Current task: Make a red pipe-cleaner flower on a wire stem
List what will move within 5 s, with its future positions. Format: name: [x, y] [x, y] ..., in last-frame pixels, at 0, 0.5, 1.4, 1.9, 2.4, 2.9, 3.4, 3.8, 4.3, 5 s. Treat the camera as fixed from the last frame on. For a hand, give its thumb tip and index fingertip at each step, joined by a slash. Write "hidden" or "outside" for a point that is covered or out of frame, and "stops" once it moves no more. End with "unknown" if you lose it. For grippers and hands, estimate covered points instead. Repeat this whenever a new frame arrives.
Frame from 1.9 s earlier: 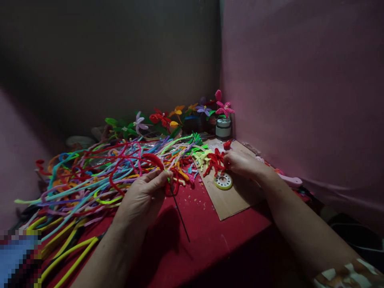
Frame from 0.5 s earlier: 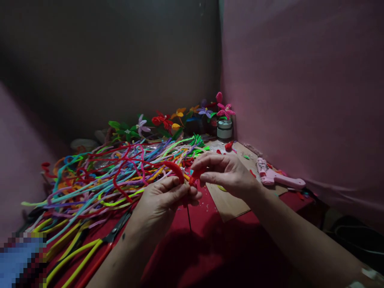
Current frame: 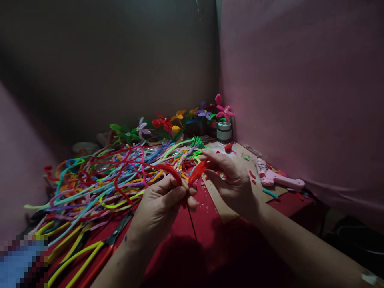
red pipe-cleaner flower on wire stem: [180, 182] [179, 180] [163, 171] [151, 168] [155, 168] [156, 168] [156, 168] [156, 168] [149, 167] [156, 168]
pink hot glue gun: [272, 178] [267, 173] [247, 156] [199, 166] [196, 172] [197, 172] [200, 171] [201, 172] [238, 162] [261, 169]
red pipe-cleaner petal: [197, 172] [193, 167] [173, 159] [159, 158] [163, 159] [164, 158] [164, 159] [164, 159] [158, 156] [166, 158]
left hand: [188, 188]/[187, 187] [185, 184]/[184, 185] [170, 174]/[168, 175] [161, 168]/[157, 171] [165, 170]/[164, 172] [165, 170]/[164, 174] [165, 170]/[164, 174] [165, 171]/[164, 174] [158, 169]/[155, 166] [166, 172]/[161, 168]
right hand: [211, 171]/[204, 156] [281, 181]/[270, 171] [252, 162]/[236, 150] [206, 176]/[193, 172] [203, 183]/[192, 177] [205, 184]/[197, 182] [206, 184]/[206, 189] [206, 184]/[202, 187] [247, 174]/[241, 162] [274, 174]/[263, 167]

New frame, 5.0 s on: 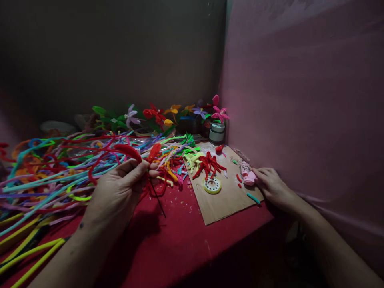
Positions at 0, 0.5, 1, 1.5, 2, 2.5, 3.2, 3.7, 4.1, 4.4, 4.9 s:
red pipe-cleaner flower on wire stem: [142, 161] [154, 169] [158, 171] [169, 175] [172, 175] [172, 173] [171, 173] [168, 171] [168, 173] [168, 170] [181, 181]
red pipe-cleaner petal: [154, 152] [171, 161] [181, 169] [180, 173] [182, 175] [182, 174] [183, 178] [177, 172] [176, 174] [181, 170] [195, 185]
left hand: [151, 167]/[146, 162] [163, 176]/[163, 173] [166, 177]/[170, 177] [174, 187]/[181, 192] [175, 188]/[177, 197] [175, 184]/[177, 198] [176, 186]/[176, 201] [173, 184]/[177, 192] [173, 186]/[175, 195] [170, 186]/[175, 187] [175, 198]/[177, 204]
right hand: [259, 181]/[250, 173] [180, 173]/[178, 155] [182, 170]/[182, 169] [180, 176]/[182, 174] [179, 178]/[178, 176] [180, 175]/[176, 175] [180, 178]/[176, 177] [182, 174]/[182, 174] [181, 176]/[180, 174] [181, 180]/[180, 170] [179, 196]/[177, 179]

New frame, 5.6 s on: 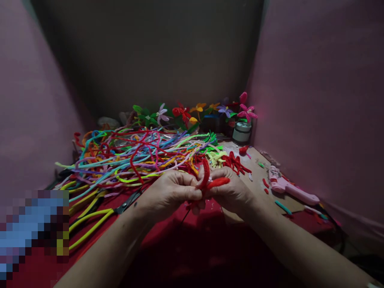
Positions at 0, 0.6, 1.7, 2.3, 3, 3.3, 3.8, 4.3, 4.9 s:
red pipe-cleaner flower on wire stem: [205, 182] [204, 169] [197, 164] [196, 166] [194, 163] [193, 162] [194, 162] [183, 152] [186, 158]
red pipe-cleaner petal: [217, 182] [208, 168] [195, 161] [199, 161] [195, 158] [189, 156] [187, 158] [175, 148] [180, 152]
left hand: [204, 195]/[199, 202] [202, 180]/[202, 183] [198, 173]/[191, 178] [197, 176]/[192, 181] [194, 170]/[188, 173] [196, 170]/[185, 172] [198, 174]/[192, 169] [193, 167]/[188, 168] [191, 165]/[189, 166]
right hand: [204, 194]/[204, 187] [202, 175]/[200, 172] [205, 163]/[201, 157] [206, 162]/[208, 169] [215, 155]/[216, 158] [199, 169]/[193, 173] [199, 170]/[198, 177] [228, 159]/[221, 158] [243, 161]/[241, 163]

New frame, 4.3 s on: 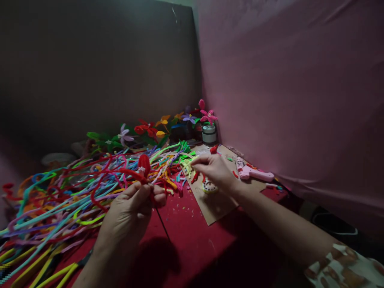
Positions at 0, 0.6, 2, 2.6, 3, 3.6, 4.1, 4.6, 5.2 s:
red pipe-cleaner flower on wire stem: [142, 175] [151, 178] [170, 184] [172, 188] [168, 185] [165, 180] [159, 179] [137, 174] [133, 174]
pink hot glue gun: [250, 172] [250, 172] [250, 172] [250, 172] [250, 172] [250, 172] [244, 168] [170, 154] [159, 176]
red pipe-cleaner petal: [132, 174] [143, 174] [167, 184] [169, 186] [163, 181] [159, 179] [151, 175] [127, 170] [126, 171]
red pipe-cleaner petal: hidden [208, 157] [177, 176] [178, 179] [178, 182] [177, 178] [170, 175] [147, 169] [142, 170]
left hand: [155, 187]/[153, 188] [156, 185]/[156, 185] [170, 198]/[172, 199] [174, 199]/[173, 202] [172, 194]/[174, 197] [169, 193]/[168, 194] [162, 188]/[161, 190] [140, 183]/[139, 183] [139, 181]/[138, 181]
right hand: [196, 166]/[189, 166] [213, 162]/[213, 164] [159, 202]/[162, 205] [179, 187]/[182, 184] [183, 184]/[182, 182] [231, 176]/[224, 169] [252, 175]/[248, 169] [194, 160]/[193, 159] [180, 181]/[182, 192]

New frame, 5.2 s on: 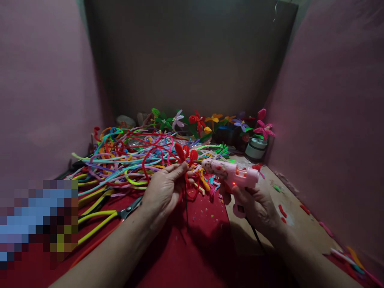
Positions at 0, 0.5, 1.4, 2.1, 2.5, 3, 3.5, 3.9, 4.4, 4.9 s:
red pipe-cleaner flower on wire stem: [185, 158] [186, 158] [187, 158] [187, 158] [187, 158] [187, 158] [186, 158] [188, 159] [189, 158] [197, 164]
pink hot glue gun: [236, 176] [232, 180] [233, 180] [233, 179] [233, 180] [238, 178] [243, 176] [312, 195] [297, 206] [313, 216]
red pipe-cleaner petal: [180, 152] [181, 153] [183, 153] [183, 153] [183, 153] [183, 153] [182, 153] [183, 153] [184, 152] [191, 157]
red pipe-cleaner petal: [193, 157] [194, 158] [195, 158] [195, 158] [195, 158] [195, 158] [194, 159] [196, 158] [198, 159] [211, 163]
left hand: [187, 166]/[187, 166] [188, 168]/[188, 167] [189, 168]/[189, 168] [189, 168]/[188, 168] [188, 167]/[189, 168] [188, 167]/[189, 169] [188, 168]/[188, 168] [189, 169]/[190, 166] [190, 171]/[191, 167] [201, 173]/[198, 175]
right hand: [232, 186]/[225, 198] [227, 189]/[217, 185] [229, 189]/[218, 191] [229, 189]/[219, 188] [229, 189]/[221, 194] unknown

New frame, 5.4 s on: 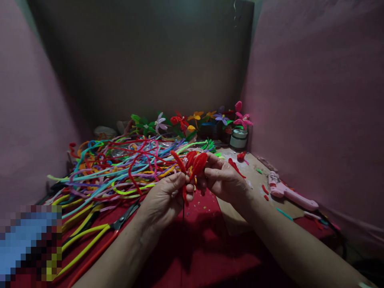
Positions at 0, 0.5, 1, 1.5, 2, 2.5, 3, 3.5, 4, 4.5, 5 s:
red pipe-cleaner flower on wire stem: [186, 167] [190, 171] [189, 169] [194, 173] [196, 175] [196, 176] [199, 174] [197, 176] [185, 165] [191, 166] [188, 169]
red pipe-cleaner petal: [178, 162] [185, 165] [182, 164] [187, 167] [191, 169] [189, 172] [192, 173] [191, 175] [180, 156] [181, 159] hidden
red pipe-cleaner petal: [199, 164] [205, 170] [206, 168] [205, 171] [206, 176] [205, 172] [209, 177] [207, 178] [184, 166] [197, 159] [180, 164]
left hand: [188, 175]/[187, 179] [191, 180]/[194, 182] [191, 177]/[194, 180] [195, 179]/[199, 183] [198, 183]/[197, 192] [200, 187]/[197, 193] [198, 185]/[195, 194] [203, 187]/[200, 192] [190, 178]/[186, 176] [192, 178]/[198, 176] [193, 181]/[196, 180]
right hand: [204, 173]/[198, 160] [206, 177]/[199, 166] [208, 167]/[208, 168] [201, 172]/[204, 172] [201, 178]/[204, 177] [200, 177]/[209, 166] [205, 179]/[209, 177] [205, 177]/[207, 176] [185, 192]/[179, 193] [193, 186]/[188, 196] [194, 186]/[191, 200]

